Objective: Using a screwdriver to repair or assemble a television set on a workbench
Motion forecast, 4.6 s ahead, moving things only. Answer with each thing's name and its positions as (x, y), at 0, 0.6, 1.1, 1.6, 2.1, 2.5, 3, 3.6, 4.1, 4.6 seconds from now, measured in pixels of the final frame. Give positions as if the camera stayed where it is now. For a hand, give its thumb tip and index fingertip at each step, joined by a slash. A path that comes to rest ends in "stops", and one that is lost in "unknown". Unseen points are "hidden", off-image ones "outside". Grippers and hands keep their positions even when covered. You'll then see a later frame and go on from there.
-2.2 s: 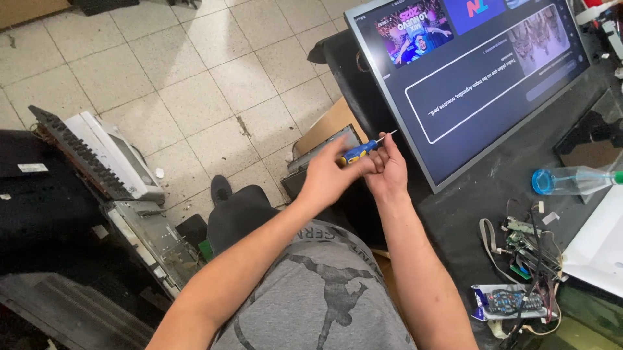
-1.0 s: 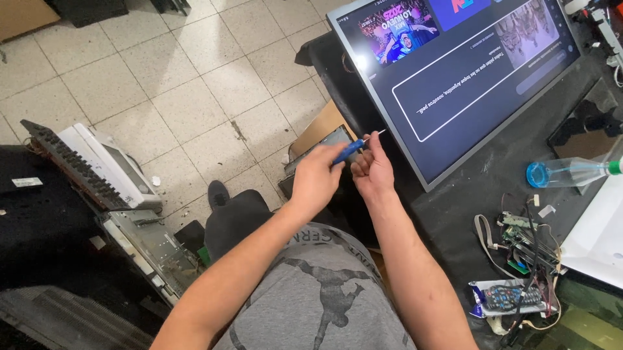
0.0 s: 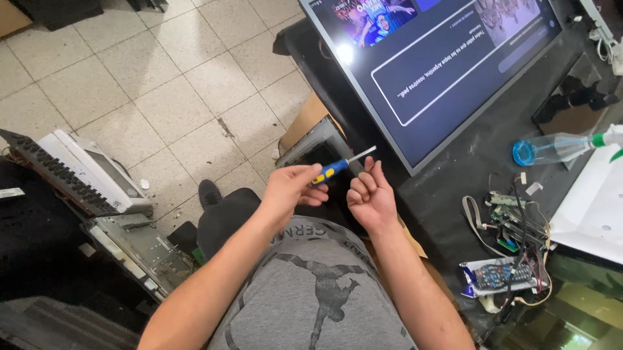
blue and yellow screwdriver: (341, 165) (352, 192) (353, 192) (358, 194) (370, 197) (374, 194) stops
left hand: (321, 166)/(323, 173) (334, 196)/(332, 191) (332, 193)/(333, 194) (336, 195)/(342, 204) (355, 205)/(358, 205) (359, 201)/(362, 204) (361, 198)/(361, 202) (373, 209)/(367, 200) (369, 210)/(363, 197) (368, 214)/(364, 194)
right hand: (378, 162)/(371, 158) (389, 171)/(377, 160) (391, 172)/(380, 161) (398, 172)/(378, 162) (401, 171)/(387, 157) (402, 171)/(392, 157) (398, 171)/(384, 165) (396, 174)/(383, 170) (394, 173)/(382, 173) (393, 173)/(382, 176)

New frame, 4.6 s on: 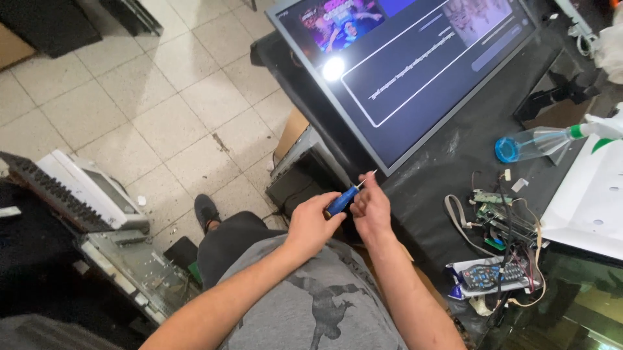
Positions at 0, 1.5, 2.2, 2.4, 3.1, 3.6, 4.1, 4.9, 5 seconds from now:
blue and yellow screwdriver: (350, 193) (346, 195) (336, 195) (291, 188) outside hidden hidden outside outside
left hand: (344, 215)/(340, 195) (350, 184)/(357, 197) (347, 178)/(345, 200) (299, 172)/(300, 195) outside unknown
right hand: (369, 173)/(359, 177) (398, 192)/(385, 189) (393, 195)/(385, 191) (399, 210)/(399, 207) (221, 27)/(219, 19) outside outside outside outside

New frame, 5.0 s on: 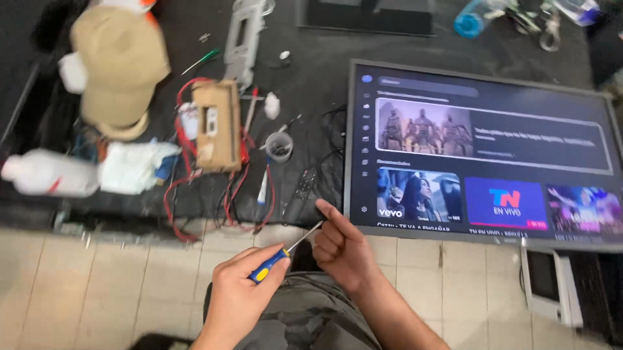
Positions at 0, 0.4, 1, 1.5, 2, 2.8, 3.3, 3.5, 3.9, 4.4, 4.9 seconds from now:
blue and yellow screwdriver: (280, 256) (262, 221) (230, 223) (246, 216) (283, 211) (313, 204) (300, 205) (303, 195) (305, 201) stops
left hand: (287, 262)/(285, 249) (261, 229)/(268, 217) (219, 226)/(238, 217) (234, 213)/(241, 205) (273, 208)/(280, 208) (297, 196)/(305, 195) (291, 205)/(299, 196) (294, 199)/(301, 189) (286, 208)/(300, 192) (285, 209)/(293, 194) (276, 207)/(288, 188)
right hand: (334, 213)/(318, 204) (323, 221)/(320, 202) (287, 232)/(286, 214) (293, 215)/(289, 202) (314, 206)/(312, 194) (342, 210)/(352, 194) (334, 202)/(334, 200) (324, 193)/(323, 197) stops

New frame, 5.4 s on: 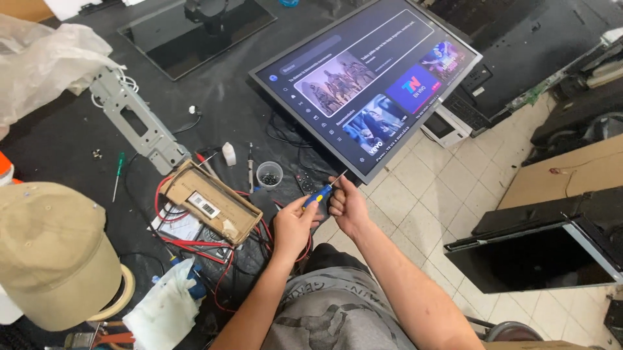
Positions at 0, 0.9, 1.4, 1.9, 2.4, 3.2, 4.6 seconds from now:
blue and yellow screwdriver: (323, 192) (288, 187) (295, 195) (288, 205) (287, 198) (300, 169) (298, 164)
left hand: (316, 203)/(310, 195) (281, 211)/(273, 202) (288, 219)/(277, 210) (277, 228)/(271, 217) (274, 219)/(271, 212) (285, 179)/(285, 180) (286, 176)/(276, 168)
right hand: (340, 178)/(331, 179) (326, 162)/(314, 160) (313, 162)/(300, 156) (313, 171)/(298, 166) (311, 166)/(293, 166) (315, 147)/(305, 139) (309, 145)/(307, 150)

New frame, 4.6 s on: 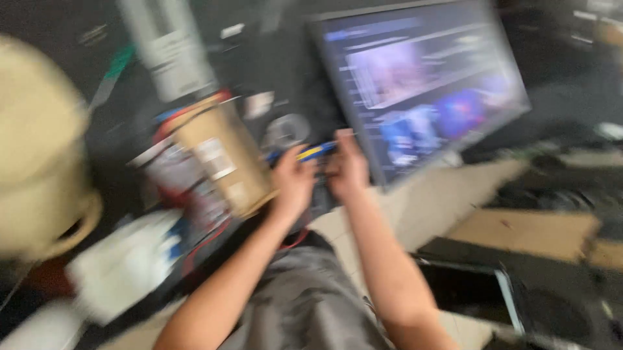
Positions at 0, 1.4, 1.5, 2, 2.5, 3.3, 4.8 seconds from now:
blue and yellow screwdriver: (323, 150) (315, 150) (315, 151) (314, 151) (320, 151) (338, 163) (325, 172)
left hand: (308, 158)/(298, 144) (295, 159)/(290, 151) (290, 154)/(291, 156) (292, 154)/(291, 154) (303, 156)/(303, 160) (327, 176)/(323, 166) (315, 190)/(311, 187)
right hand: (342, 134)/(337, 138) (330, 138)/(329, 145) (333, 138)/(327, 141) (329, 137)/(323, 142) (335, 140)/(325, 140) (361, 153)/(351, 160) (354, 158)/(339, 152)

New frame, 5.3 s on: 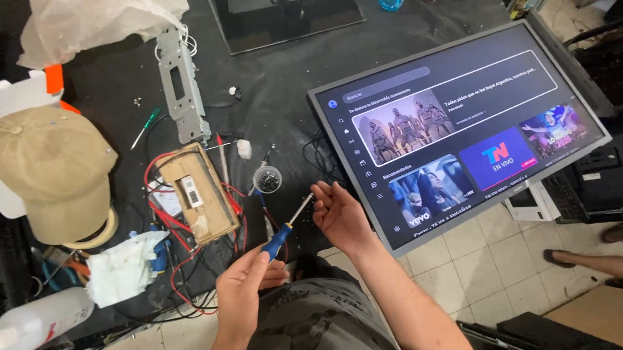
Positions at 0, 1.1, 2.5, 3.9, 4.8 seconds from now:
blue and yellow screwdriver: (283, 232) (250, 241) (243, 233) (290, 163) (310, 175)
left hand: (265, 253)/(274, 244) (227, 258)/(245, 247) (225, 252)/(234, 237) (263, 179)/(265, 167) (294, 193)/(289, 181)
right hand: (334, 186)/(319, 185) (320, 200)/(321, 196) (313, 197)/(304, 192) (325, 147)/(320, 142) (331, 153)/(329, 146)

